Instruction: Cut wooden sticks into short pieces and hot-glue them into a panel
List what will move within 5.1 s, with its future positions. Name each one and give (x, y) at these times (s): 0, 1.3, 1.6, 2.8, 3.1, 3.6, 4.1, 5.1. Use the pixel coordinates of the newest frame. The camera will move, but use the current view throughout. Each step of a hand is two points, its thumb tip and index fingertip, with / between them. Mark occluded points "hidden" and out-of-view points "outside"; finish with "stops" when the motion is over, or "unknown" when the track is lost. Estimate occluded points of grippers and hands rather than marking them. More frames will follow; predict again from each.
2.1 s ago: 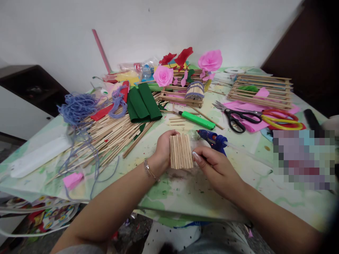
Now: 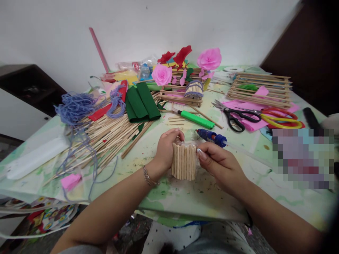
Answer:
right hand: (197, 153)/(194, 160) (195, 155)/(191, 161) (195, 156)/(190, 162) (192, 159)/(190, 166) (195, 160)/(192, 169) (198, 158)/(193, 164) (198, 158)/(193, 164) (196, 156)/(191, 160)

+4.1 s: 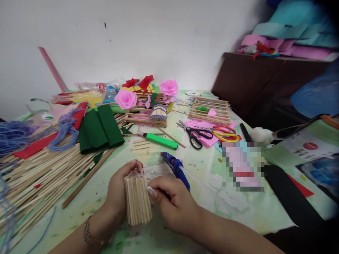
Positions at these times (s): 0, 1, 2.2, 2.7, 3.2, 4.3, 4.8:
clear plastic cup covered with wooden sticks: (139, 200) (140, 202) (117, 173) (123, 174) (132, 178) (135, 180) (135, 180)
blue hot glue gun: (174, 164) (174, 164) (174, 164) (174, 160) (168, 172) (170, 174) (172, 173)
left hand: (139, 162)/(138, 172) (139, 162)/(139, 174) (120, 149)/(111, 162) (122, 149)/(114, 162) (130, 152)/(125, 163) (133, 154)/(128, 165) (133, 154)/(129, 165)
right hand: (151, 193)/(146, 202) (150, 189)/(144, 197) (199, 190)/(203, 186) (173, 172)/(173, 168) (167, 191)/(164, 187) (168, 193)/(169, 193) (168, 194)/(170, 192)

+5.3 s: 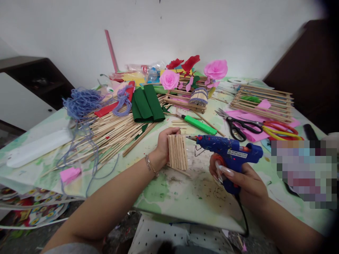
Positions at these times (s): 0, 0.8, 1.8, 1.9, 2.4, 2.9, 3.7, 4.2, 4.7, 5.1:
right hand: (221, 168)/(219, 170) (223, 167)/(216, 165) (220, 168)/(215, 167) (220, 169)/(214, 166) (222, 168)/(216, 165) (217, 165)/(217, 165) (213, 164)/(216, 165) stops

